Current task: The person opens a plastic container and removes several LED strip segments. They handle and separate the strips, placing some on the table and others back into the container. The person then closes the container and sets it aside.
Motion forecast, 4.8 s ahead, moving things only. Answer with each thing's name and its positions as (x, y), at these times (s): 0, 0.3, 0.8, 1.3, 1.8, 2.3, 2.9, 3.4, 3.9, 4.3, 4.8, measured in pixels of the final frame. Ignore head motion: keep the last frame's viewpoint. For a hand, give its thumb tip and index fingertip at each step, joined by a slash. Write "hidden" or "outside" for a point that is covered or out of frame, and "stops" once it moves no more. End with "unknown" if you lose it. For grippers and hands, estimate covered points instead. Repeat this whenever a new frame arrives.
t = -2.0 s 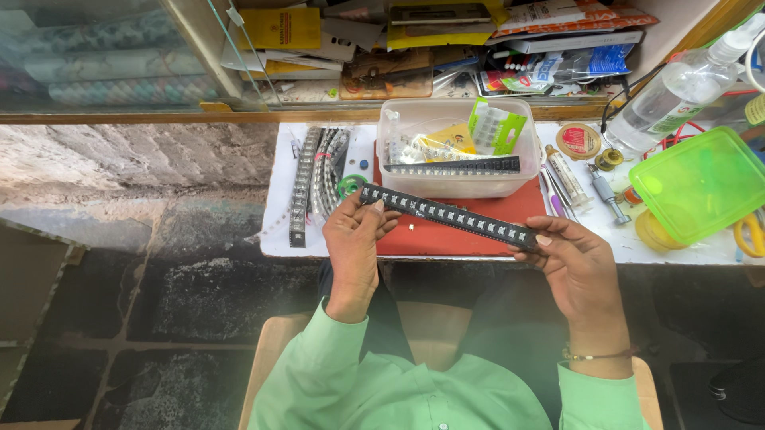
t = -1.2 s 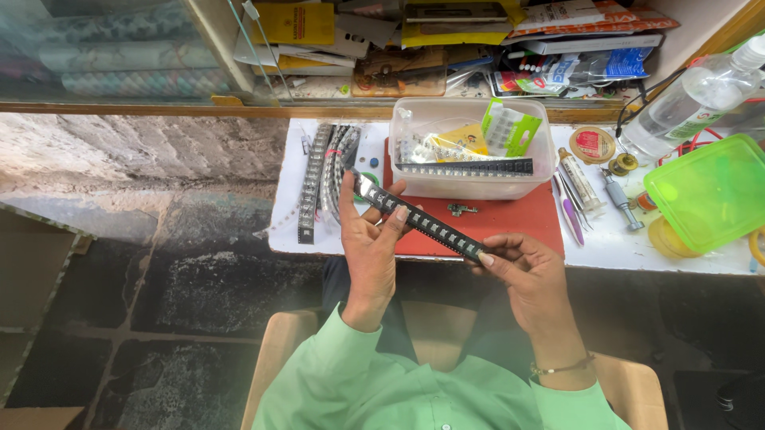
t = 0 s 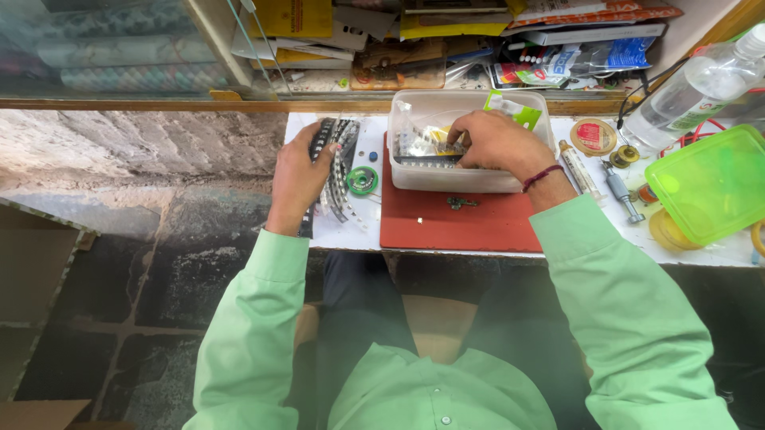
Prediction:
long black component strip: (318, 148) (316, 150) (312, 174) stops
short black component strip: (438, 160) (437, 147) (543, 53) (473, 195) (459, 212) (461, 219) (475, 212) (475, 215) (446, 231) stops
long clear component strip: (436, 165) (439, 150) (553, 85) (482, 248) (463, 257) (462, 258) (449, 259) (450, 261) stops
left hand: (336, 145)/(318, 123) (330, 147)/(318, 124) (330, 176)/(329, 162) (437, 245)/(440, 232) (451, 237)/(450, 231) (445, 235)/(445, 230) (437, 228)/(451, 224) (437, 230)/(449, 225) (441, 235)/(453, 231) (439, 236)/(452, 231) (445, 241)/(449, 231)
right hand: (463, 169)/(454, 143) (469, 155)/(466, 138) (555, 110)/(568, 103) (488, 237)/(483, 227) (472, 251)/(465, 242) (467, 261)/(459, 242) (478, 254)/(466, 245) (481, 254)/(467, 247) (467, 263)/(469, 237) (463, 264)/(469, 239) (456, 265)/(464, 242)

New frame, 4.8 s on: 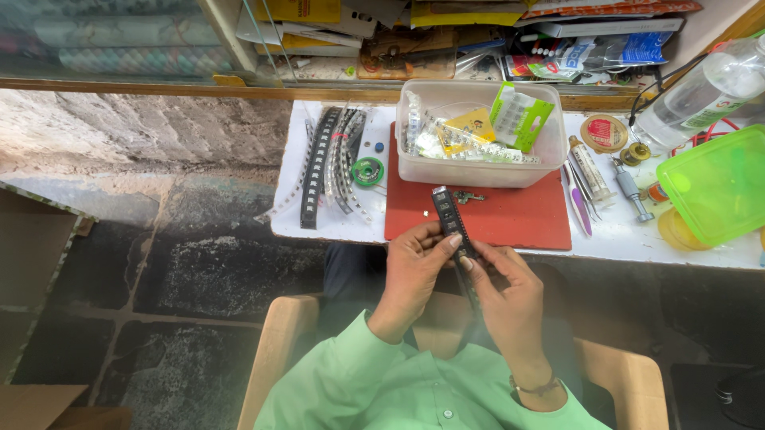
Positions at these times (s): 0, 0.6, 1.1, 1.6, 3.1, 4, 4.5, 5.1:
short black component strip: (452, 223) (301, 127) (326, 139) (326, 139) hidden hidden hidden hidden
long clear component strip: (463, 258) (297, 164) (317, 176) (317, 176) hidden hidden hidden hidden
clear strip of metal components: (483, 145) (483, 145) (483, 145) (456, 127) (492, 198) (502, 197) (419, 206) (305, 148)
left hand: (453, 237)/(457, 226) (302, 113)/(303, 109) (315, 124)/(312, 119) (299, 123)/(295, 119) (463, 235)/(468, 220) (459, 255)/(457, 252) (416, 219)/(418, 205) (312, 149)/(305, 138)
right hand: (464, 262)/(472, 239) (480, 259)/(478, 243) (483, 261)/(481, 246) (463, 132)/(468, 116) (523, 207)/(551, 160) (497, 214)/(568, 157) (465, 224)/(517, 162) (497, 167)/(509, 134)

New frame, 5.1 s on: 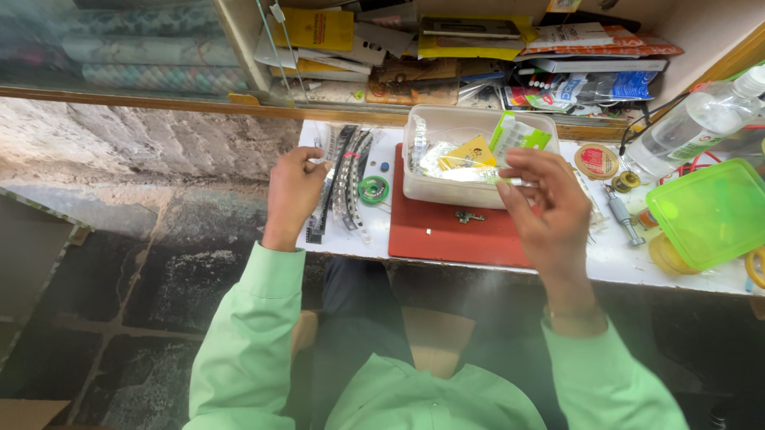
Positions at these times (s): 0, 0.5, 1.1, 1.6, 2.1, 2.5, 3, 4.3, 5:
clear strip of metal components: (319, 165) (322, 153) (317, 149) (317, 149) hidden hidden hidden hidden hidden
thin clear strip with dark components: (417, 141) (418, 153) (477, 130) (505, 135) (480, 162) (449, 176) (441, 182) (336, 168) (342, 165)
left hand: (325, 166)/(318, 155) (325, 171)/(314, 160) (318, 164)/(302, 158) (308, 159)/(290, 149) (391, 180)/(383, 162) (428, 201)/(426, 181) (430, 205)/(433, 197) (333, 186)/(327, 180) (352, 181)/(332, 160)
right hand: (500, 187)/(511, 158) (422, 155)/(419, 152) (502, 125)/(494, 114) (553, 136)/(545, 117) (526, 163)/(515, 144) (488, 170)/(477, 153) (488, 182)/(486, 156) (452, 165)/(424, 142) (486, 172)/(470, 140)

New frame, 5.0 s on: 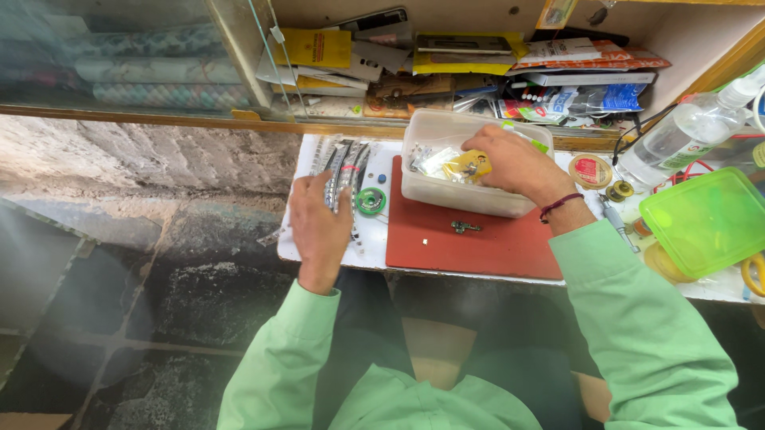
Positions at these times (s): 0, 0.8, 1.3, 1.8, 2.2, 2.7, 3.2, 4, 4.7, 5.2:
green blister card: (526, 141) (526, 141) (440, 195) (441, 198) (446, 194) (445, 189) (488, 188) stops
small yellow packet: (472, 165) (505, 150) hidden hidden hidden hidden (495, 188) (495, 188) (495, 188) hidden
left hand: (352, 192)/(333, 172) (422, 214)/(420, 204) (417, 225)/(421, 207) (420, 222)/(422, 208) (420, 221)/(420, 211) (418, 219)/(417, 207) (421, 207)/(421, 190) (425, 209)/(423, 179) (420, 213)/(423, 180) (476, 182)/(467, 160)
right hand: (482, 182)/(467, 151) (505, 175)/(516, 166) (475, 197)/(472, 185) (483, 211)/(451, 187) (474, 212)/(457, 196) (474, 210)/(451, 177) (489, 146)/(489, 118) (507, 141)/(514, 130) (507, 141)/(508, 136) (505, 139)/(506, 134)

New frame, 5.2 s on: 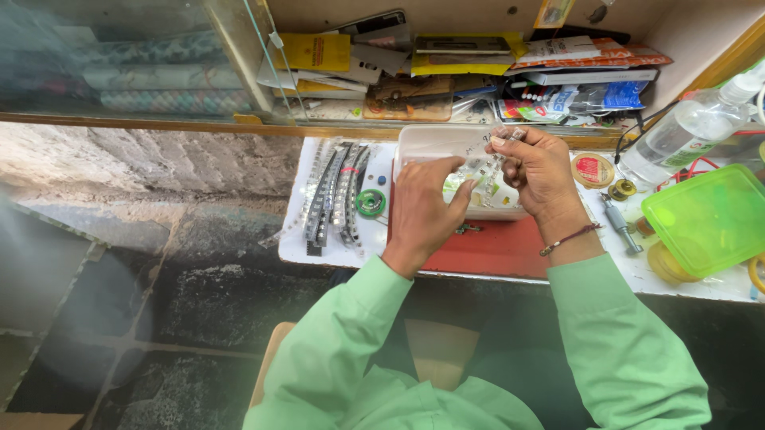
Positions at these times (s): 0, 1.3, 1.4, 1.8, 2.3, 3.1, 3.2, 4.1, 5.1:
narrow clear component strip: (478, 155) (466, 156) (467, 151) (466, 154) (464, 155) (476, 172) (478, 176) (476, 172) (472, 168)
short clear strip of metal connectors: hidden hidden hidden hidden hidden (537, 166) (537, 168) (550, 172) (532, 183)
left hand: (468, 184)/(459, 162) (457, 167)/(455, 157) (455, 166)/(451, 154) (453, 165)/(448, 151) (451, 165)/(446, 151) (451, 180)/(449, 178) (451, 183)/(450, 182) (447, 179)/(446, 177) (499, 191)/(493, 166)
right hand: (498, 140)/(499, 135) (492, 153)/(490, 165) (484, 174)/(488, 172) (496, 204)/(484, 178) (494, 204)/(484, 174) (528, 168)/(545, 157) (529, 170)/(543, 161) (566, 170)/(574, 161) (549, 184)/(551, 172)

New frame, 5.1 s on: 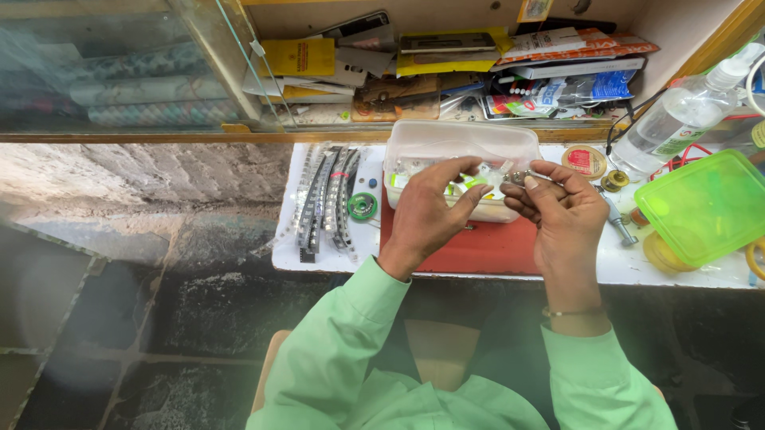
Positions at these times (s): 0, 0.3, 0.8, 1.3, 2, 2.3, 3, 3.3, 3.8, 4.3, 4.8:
short clear strip of metal connectors: (518, 178) (507, 187) (505, 195) (501, 201) (481, 222) (462, 237) (433, 292) (440, 293) (466, 257) stops
left hand: (484, 188)/(477, 163) (480, 192)/(479, 177) (476, 193)/(476, 179) (472, 200)/(479, 187) (455, 221)/(459, 210) (438, 239)/(443, 231) (418, 301)/(412, 284) (423, 296)/(418, 281) (446, 254)/(444, 246) (438, 242)/(441, 245) (437, 241)/(441, 244)
right hand: (534, 178)/(536, 166) (524, 192)/(525, 178) (521, 202)/(522, 188) (523, 215)/(528, 203) (512, 236)/(508, 220) (490, 249)/(489, 236) (459, 300)/(456, 288) (462, 306)/(462, 292) (476, 271)/(474, 245) stops

